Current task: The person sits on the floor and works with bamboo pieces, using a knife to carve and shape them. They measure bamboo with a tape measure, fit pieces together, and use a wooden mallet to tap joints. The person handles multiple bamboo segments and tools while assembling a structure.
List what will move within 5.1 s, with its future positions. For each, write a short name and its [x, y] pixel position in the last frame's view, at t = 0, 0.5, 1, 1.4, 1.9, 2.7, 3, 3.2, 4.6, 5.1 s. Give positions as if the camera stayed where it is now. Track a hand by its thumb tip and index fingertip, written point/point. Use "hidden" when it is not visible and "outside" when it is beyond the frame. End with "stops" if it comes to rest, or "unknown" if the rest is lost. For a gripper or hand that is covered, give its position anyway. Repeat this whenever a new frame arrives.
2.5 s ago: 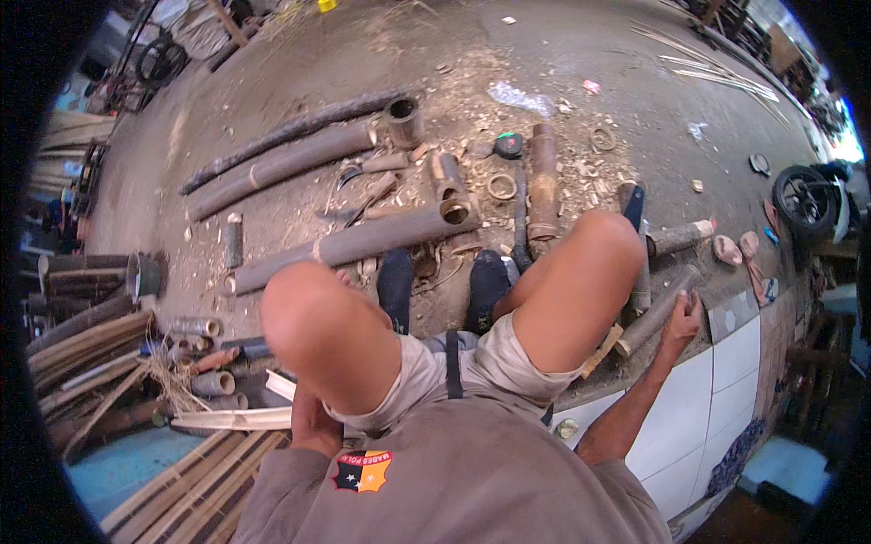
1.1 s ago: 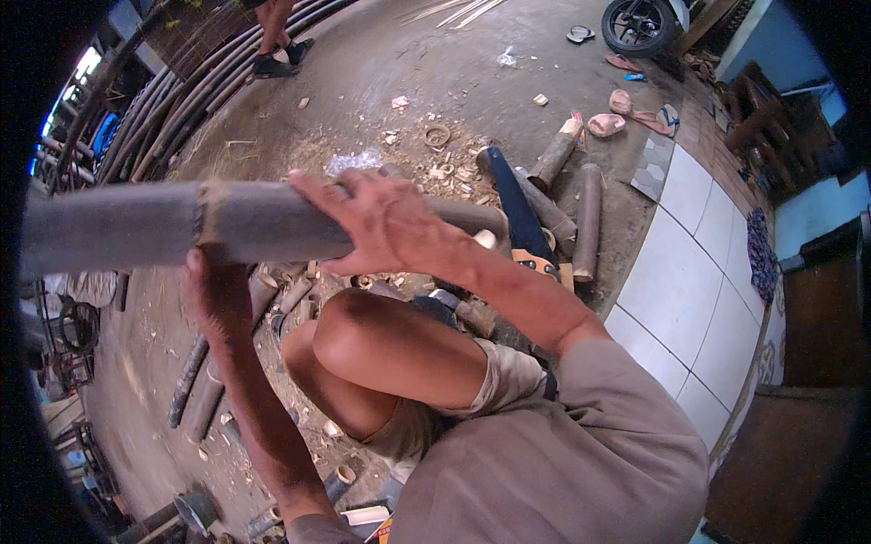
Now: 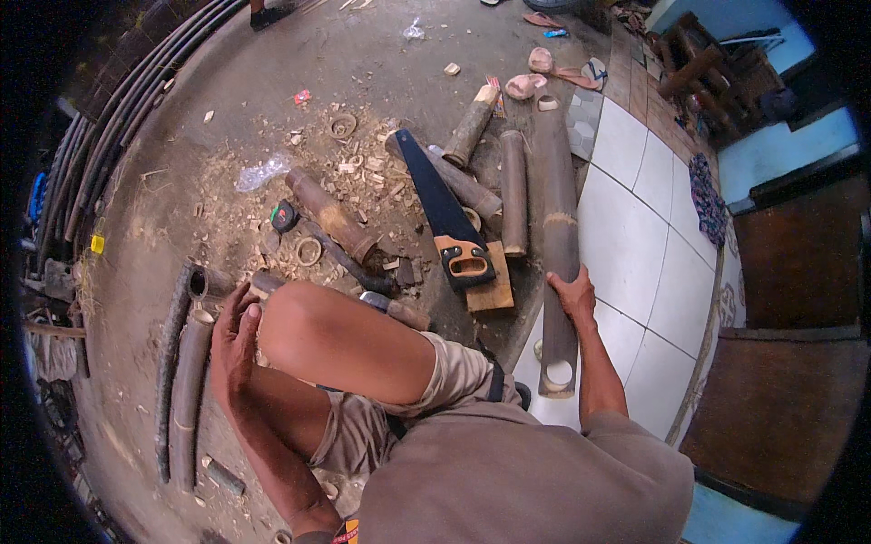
long bamboo tube with cut holes: [559, 238] [555, 231] [550, 232] [534, 206] hidden hidden hidden hidden hidden hidden
long plain brown bamboo tube: [188, 401] [188, 401] [188, 401] [188, 401] [188, 401] [188, 401] [188, 401] [188, 401] [246, 421] [260, 408]
left hand: [254, 306]/[248, 283] [248, 308]/[243, 290] [255, 308]/[248, 287] [272, 304]/[252, 283] [285, 295]/[265, 283] [162, 406]/[151, 382] [212, 400]/[213, 399] [266, 397]/[259, 407] [231, 427]/[243, 417] [255, 410]/[263, 402]
right hand: [551, 277]/[578, 265] [551, 274]/[586, 248] [548, 280]/[583, 262] [517, 213]/[533, 191] [262, 195]/[241, 154] [279, 232]/[271, 192] [309, 227]/[287, 191] [314, 296]/[285, 265] [307, 397]/[308, 380] [311, 305]/[295, 271]

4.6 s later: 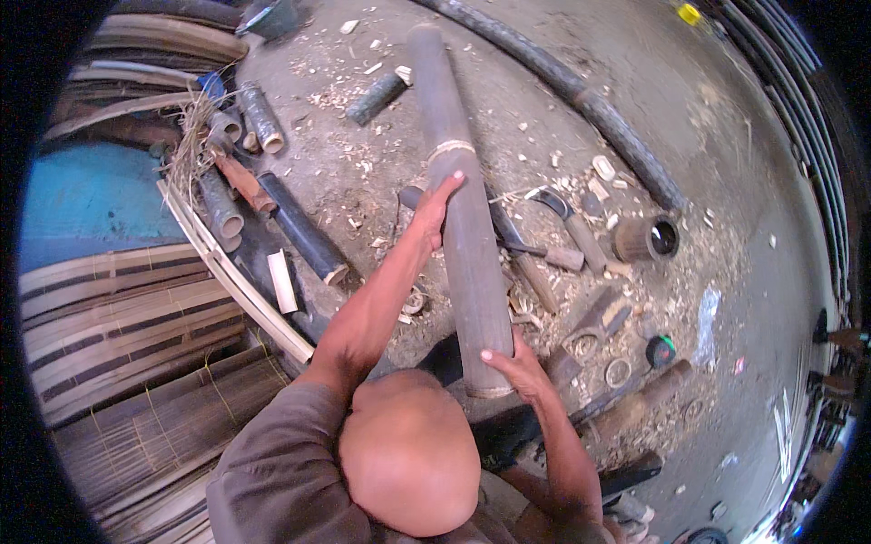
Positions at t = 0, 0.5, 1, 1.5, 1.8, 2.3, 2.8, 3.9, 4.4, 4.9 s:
long plain brown bamboo tube: [463, 204] [469, 240] [460, 240] [453, 247] stops
green and black tape measure: [660, 351] [660, 351] [660, 351] [660, 351] [660, 351] [660, 351] [660, 351] [629, 398] [489, 371] [591, 415]
short notched bamboo support: [582, 337] [582, 337] [578, 336] [570, 337] [565, 344] [568, 346] stops
left hand: [460, 172]/[465, 181] [479, 243]/[480, 232] [462, 231]/[470, 232] [456, 239]/[464, 240] [454, 246]/[459, 246] [458, 246]/[460, 245] [460, 252]/[454, 255] [493, 302]/[487, 319] [485, 359]/[484, 357] [398, 218]/[398, 219]
right hand: [483, 354]/[494, 326] [574, 374]/[611, 351] [527, 366]/[564, 375] [516, 370]/[556, 375] [509, 374]/[548, 379] [522, 376]/[544, 382] [644, 360]/[662, 359] [656, 403]/[650, 374] [475, 376]/[493, 348] [595, 413]/[608, 387]

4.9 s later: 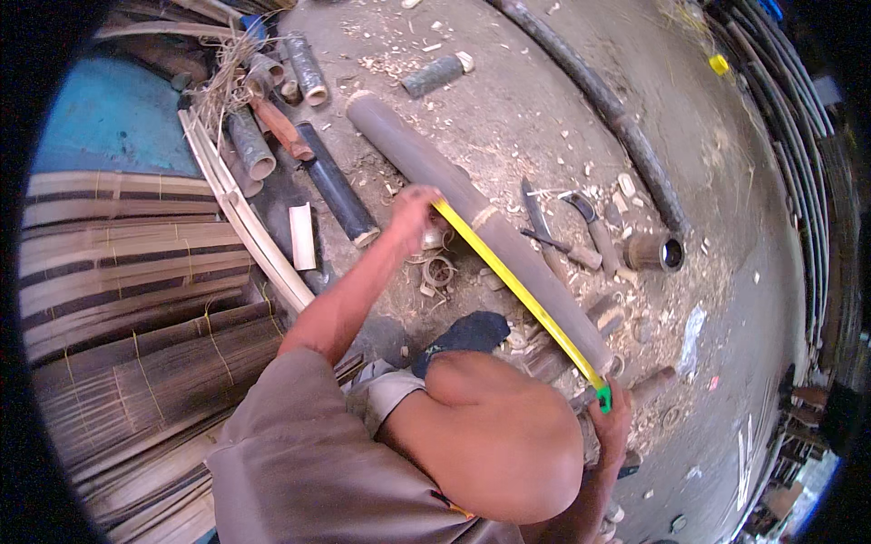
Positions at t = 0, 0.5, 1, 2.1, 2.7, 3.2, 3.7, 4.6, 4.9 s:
green and black tape measure: [603, 397] [582, 352] [571, 339] [604, 380] [608, 378] [606, 377] [608, 382] [621, 386] [612, 385]
left hand: [438, 192]/[436, 193] [435, 161]/[439, 169] [418, 157]/[375, 160] [412, 149]/[398, 160] [418, 150]/[397, 158] [416, 148]/[402, 157] [421, 152]/[402, 158] [431, 161]/[392, 167] [425, 156]/[400, 157]
right hand: [595, 402]/[608, 379] [570, 353]/[586, 335] [562, 338]/[578, 321] [604, 377]/[610, 372] [602, 371]/[613, 373] [601, 370]/[612, 372] [604, 375]/[616, 376] [609, 379]/[624, 385] [605, 377]/[618, 381]

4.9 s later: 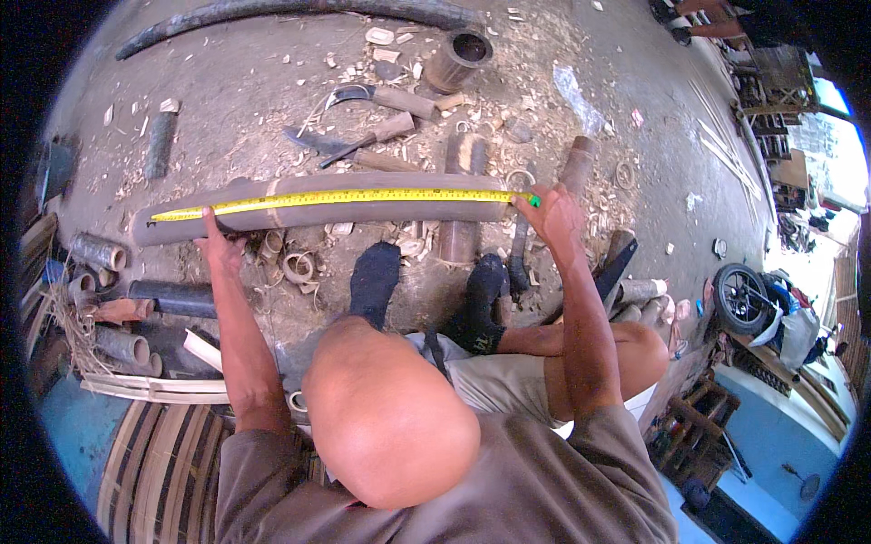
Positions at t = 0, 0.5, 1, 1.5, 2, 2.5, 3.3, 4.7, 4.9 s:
green and black tape measure: [533, 201] [524, 202] [522, 201] [522, 201] [521, 203] [519, 205] [512, 192] [568, 236] [566, 240]
left hand: [206, 206]/[202, 222] [205, 206]/[197, 223] [204, 208]/[198, 225] [203, 211]/[203, 228] [218, 199]/[209, 229] [220, 201]/[212, 231] [199, 204]/[204, 215] [347, 226]/[368, 169] [348, 226]/[368, 169]
right hand: [518, 202]/[535, 194] [509, 204]/[524, 193] [507, 203]/[523, 192] [507, 202]/[523, 191] [519, 201]/[537, 186] [520, 193]/[536, 182] [494, 197]/[512, 186] [555, 223]/[577, 228] [556, 230]/[577, 235]

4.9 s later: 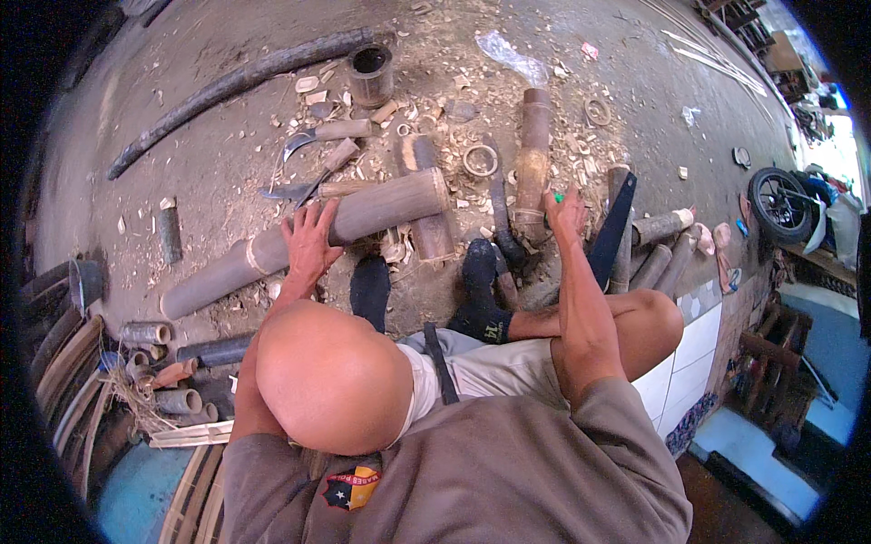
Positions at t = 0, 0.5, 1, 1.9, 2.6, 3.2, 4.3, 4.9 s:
black bamboo tube: [218, 351] [218, 351] [218, 351] [218, 351] [219, 354] [189, 282] [389, 116] [389, 119]
curved knife with wooden handle: hidden hidden hidden hidden hidden [634, 231] [485, 271] [447, 207]
left hand: [338, 253]/[333, 199] [331, 253]/[326, 201] [350, 293]/[320, 252] [348, 318]/[329, 305] [242, 323]/[250, 339] [230, 258]/[197, 268] [417, 144]/[379, 116] [428, 158]/[383, 125]
right hand: [545, 192]/[570, 190] [675, 192]/[692, 170] [546, 291]/[547, 286] [499, 241]/[504, 233] [450, 161]/[455, 150] [561, 195]/[558, 175] [481, 263]/[471, 255] [440, 217]/[451, 221]

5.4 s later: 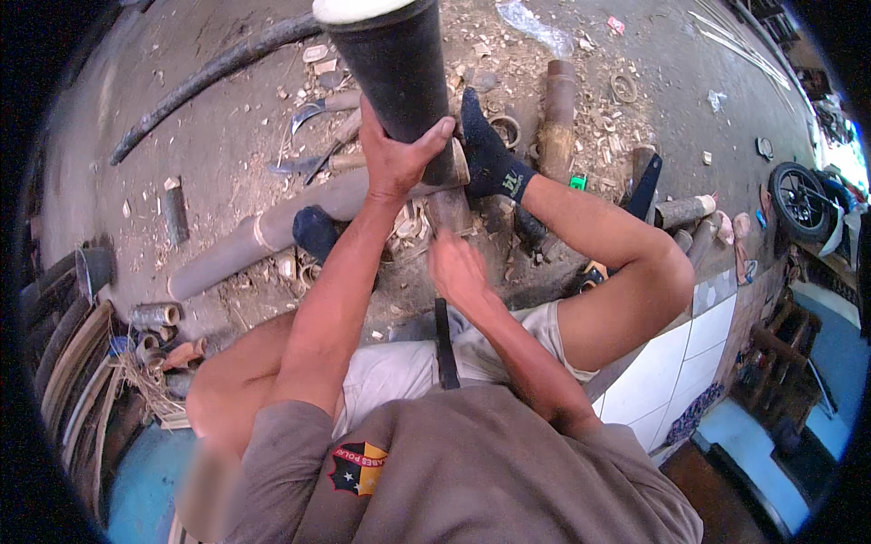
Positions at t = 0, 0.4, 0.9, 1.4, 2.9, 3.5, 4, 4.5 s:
black bamboo tube: [406, 88] [406, 82] [262, 168] [267, 123] stops
curved knife with wooden handle: [446, 245] [456, 264] [438, 272] [430, 269] [430, 269] [429, 266] [459, 254] outside
club-shaped wooden mallet: [555, 129] [555, 129] [555, 129] [555, 129] [555, 129] [555, 129] [556, 128] [671, 163]
short notched bamboo support: [446, 190] [446, 190] [446, 190] [442, 170] stops
left hand: [452, 120]/[397, 83] [447, 107]/[392, 71] [259, 143]/[234, 172] [401, 205]/[390, 154] [407, 210]/[396, 162] [467, 285]/[475, 255] [464, 279]/[466, 245] outside
right hand: [434, 247]/[445, 248] [444, 265]/[453, 266] [435, 271]/[448, 259] [438, 228]/[474, 207] [443, 234]/[474, 214] [730, 174]/[725, 155] [607, 208]/[616, 202] [499, 103]/[513, 92]

